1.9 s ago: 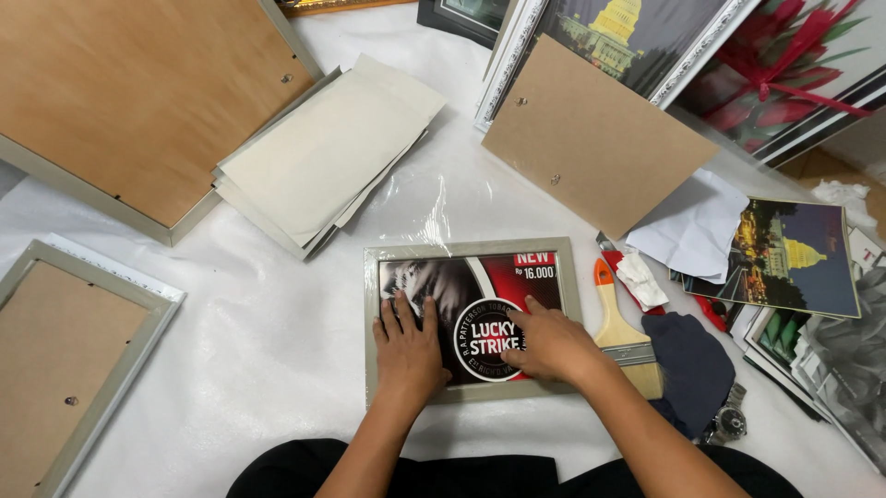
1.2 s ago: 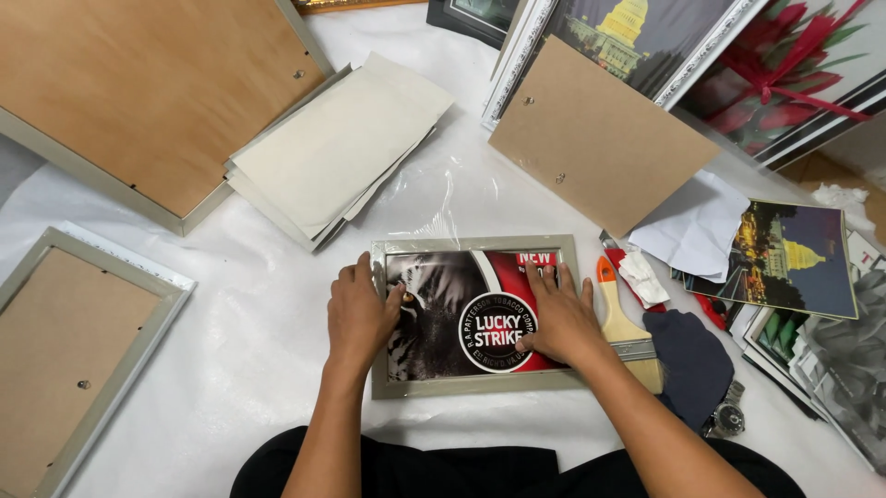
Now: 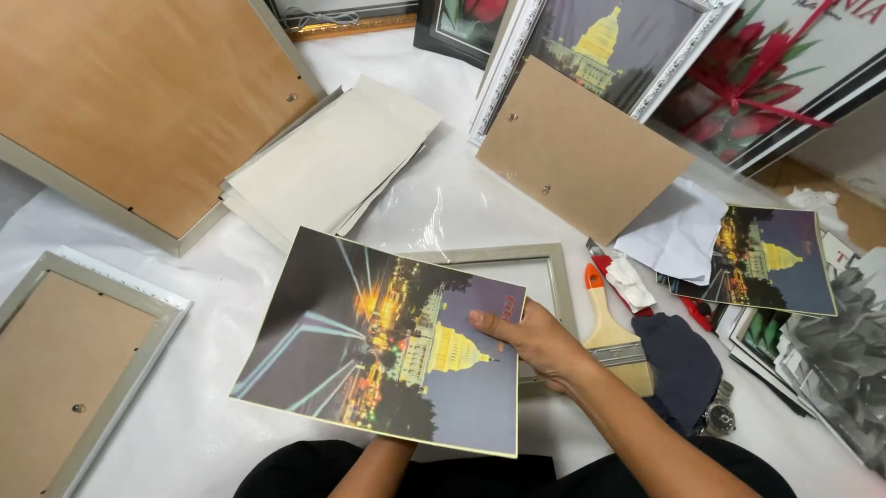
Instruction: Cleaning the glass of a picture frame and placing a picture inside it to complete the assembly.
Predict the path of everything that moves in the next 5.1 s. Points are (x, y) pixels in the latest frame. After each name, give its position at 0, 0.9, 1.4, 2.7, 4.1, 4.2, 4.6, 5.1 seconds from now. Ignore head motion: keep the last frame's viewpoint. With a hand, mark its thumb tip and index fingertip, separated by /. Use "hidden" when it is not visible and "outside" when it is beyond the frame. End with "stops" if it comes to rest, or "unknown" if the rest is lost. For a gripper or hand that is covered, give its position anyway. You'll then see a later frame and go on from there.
double-sided Lucky Strike / Capitol picture: (388, 342) (473, 336) stops
left hand: (361, 262)/(394, 265) (416, 353)/(405, 287) (430, 369)/(419, 297) (414, 368)/(387, 317) (398, 352)/(392, 296) stops
right hand: (473, 323)/(477, 316) (521, 345)/(520, 300) (530, 356)/(522, 292) (538, 357)/(536, 289) (534, 368)/(524, 290) (538, 367)/(527, 291) (534, 367)/(529, 287) (541, 360)/(532, 288)

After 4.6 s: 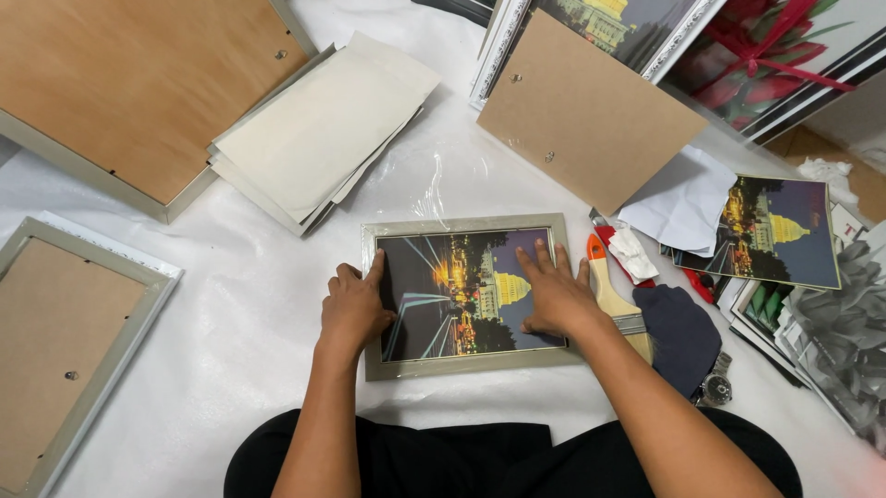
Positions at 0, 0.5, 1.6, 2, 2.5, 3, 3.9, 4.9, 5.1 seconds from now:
left hand: (392, 317)/(378, 257) (389, 317)/(379, 260) (402, 311)/(375, 254) (404, 311)/(380, 258) (403, 311)/(380, 256) (418, 316)/(379, 255) (467, 285)/(434, 237) (408, 285)/(391, 300) (403, 283)/(380, 312)
right hand: (528, 329)/(523, 250) (534, 323)/(526, 251) (527, 320)/(533, 245) (527, 320)/(530, 244) (527, 322)/(531, 242) (517, 320)/(527, 242) (530, 263)/(534, 191) (522, 279)/(552, 251) (537, 288)/(559, 263)

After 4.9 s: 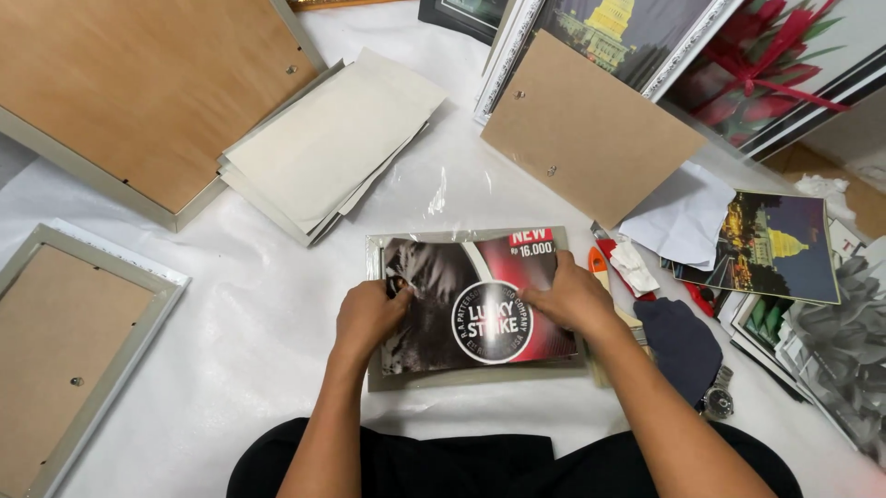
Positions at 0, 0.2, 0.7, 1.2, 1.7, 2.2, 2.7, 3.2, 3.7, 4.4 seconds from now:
left hand: (412, 295)/(395, 310) (407, 293)/(384, 322) (435, 303)/(408, 261) (457, 333)/(420, 272) (463, 325)/(428, 267) (455, 336)/(418, 263) (435, 347)/(408, 262) (427, 347)/(390, 264) (424, 346)/(397, 281) (450, 323)/(410, 273)
right hand: (525, 291)/(555, 264) (540, 300)/(561, 275) (547, 305)/(553, 267) (532, 345)/(523, 274) (524, 348)/(515, 271) (523, 347)/(516, 270) (523, 345)/(516, 269) (520, 345)/(515, 269) (517, 338)/(515, 268) (510, 324)/(512, 277)

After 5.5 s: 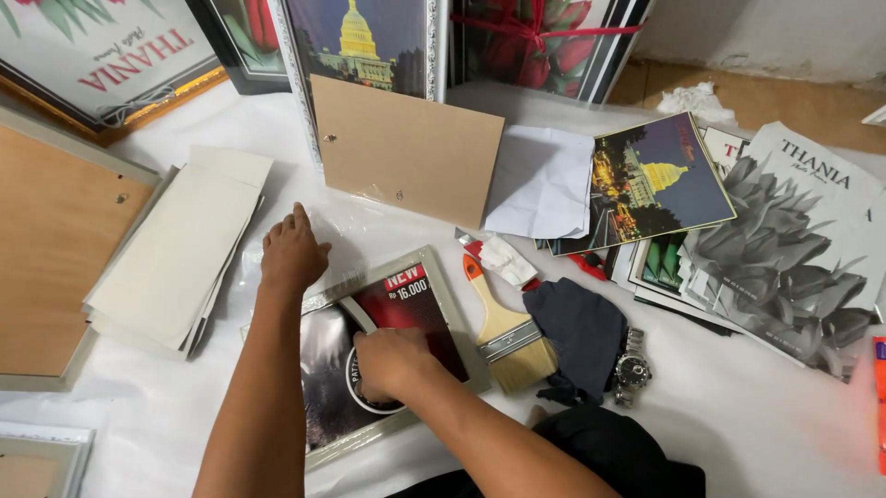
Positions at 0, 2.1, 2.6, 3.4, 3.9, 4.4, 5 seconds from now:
double-sided Lucky Strike / Capitol picture: (367, 362) (354, 353) (348, 356) (343, 370) (344, 370) (356, 360) (355, 360)
clear plastic film: (316, 246) (351, 358) (348, 359) (342, 371) (342, 373) (354, 362) (353, 365)
right hand: (360, 380)/(374, 352) (393, 375)/(389, 346) (387, 381)/(384, 357) (391, 400)/(387, 376) (383, 396)/(377, 361) (401, 358)/(414, 339) (423, 379)/(420, 343)

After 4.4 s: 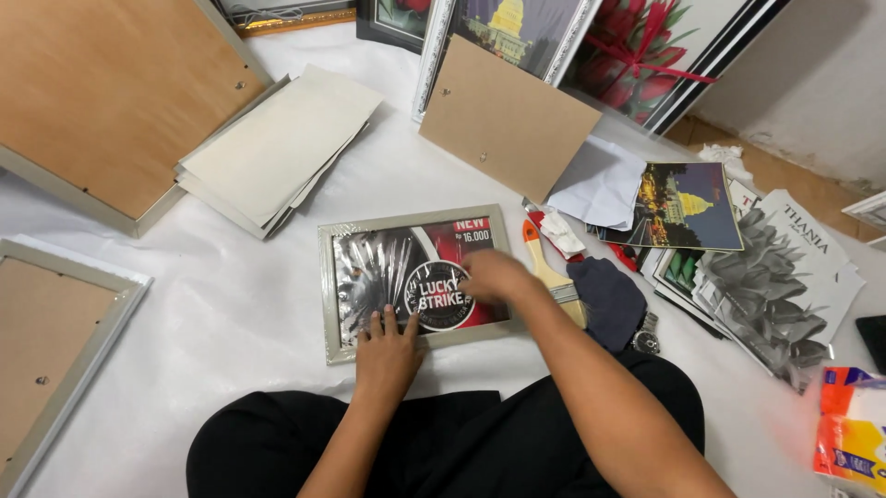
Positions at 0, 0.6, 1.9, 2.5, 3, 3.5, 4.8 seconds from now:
paintbrush with orange-tipped handle: (551, 279) (551, 279) (551, 279) (545, 254) (472, 244) (460, 246) (317, 328)
left hand: (421, 349)/(411, 312) (410, 340)/(412, 315) (434, 349)/(412, 292) (455, 366)/(424, 308) (447, 369)/(421, 309) (444, 359)/(411, 332) (436, 335)/(425, 314)
right hand: (462, 287)/(468, 280) (471, 313)/(471, 286) (502, 257)/(514, 227) (537, 231)/(544, 234) (485, 259)/(477, 237) (465, 258)/(463, 241) (328, 346)/(328, 332)

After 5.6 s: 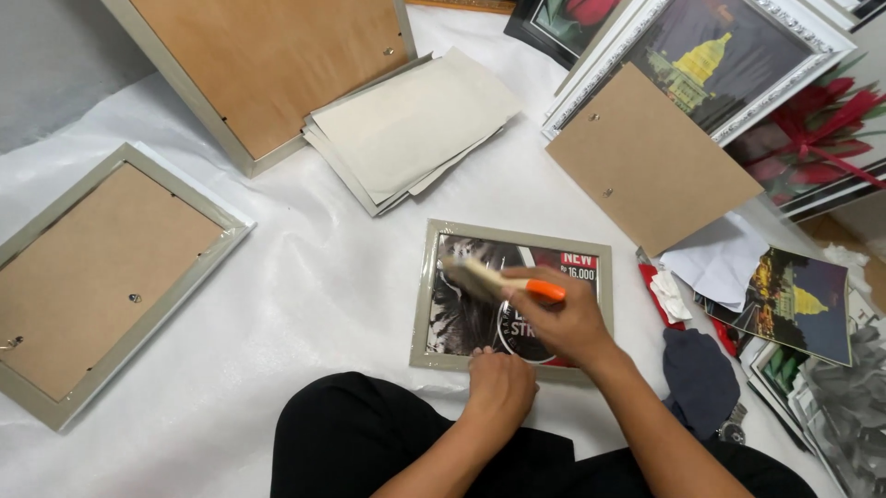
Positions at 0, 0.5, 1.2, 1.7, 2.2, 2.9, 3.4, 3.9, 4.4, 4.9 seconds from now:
paintbrush with orange-tipped handle: (498, 282) (529, 314) (605, 301) (609, 287) (604, 268) (503, 293) (684, 299) (670, 344) (670, 344) hidden
brown backing board: (648, 159) (648, 159) (648, 159) (648, 159) (648, 159) (648, 159) (648, 159) (648, 159) (659, 155) (596, 124)
left hand: (531, 385)/(508, 373) (534, 378)/(509, 347) (549, 383)/(528, 329) (538, 390)/(522, 335) (537, 389)/(521, 334) (533, 385)/(515, 332) (552, 361)/(520, 340) (532, 326)/(512, 308) (540, 310)/(521, 284) (588, 330)/(561, 270)
right hand: (510, 300)/(503, 278) (548, 317)/(540, 306) (633, 327)/(623, 307) (640, 317)/(631, 298) (633, 302)/(623, 279) (513, 328)/(511, 310) (688, 268)/(696, 252) (707, 250)/(737, 255) (762, 164)/(772, 161) (656, 272)/(651, 246)

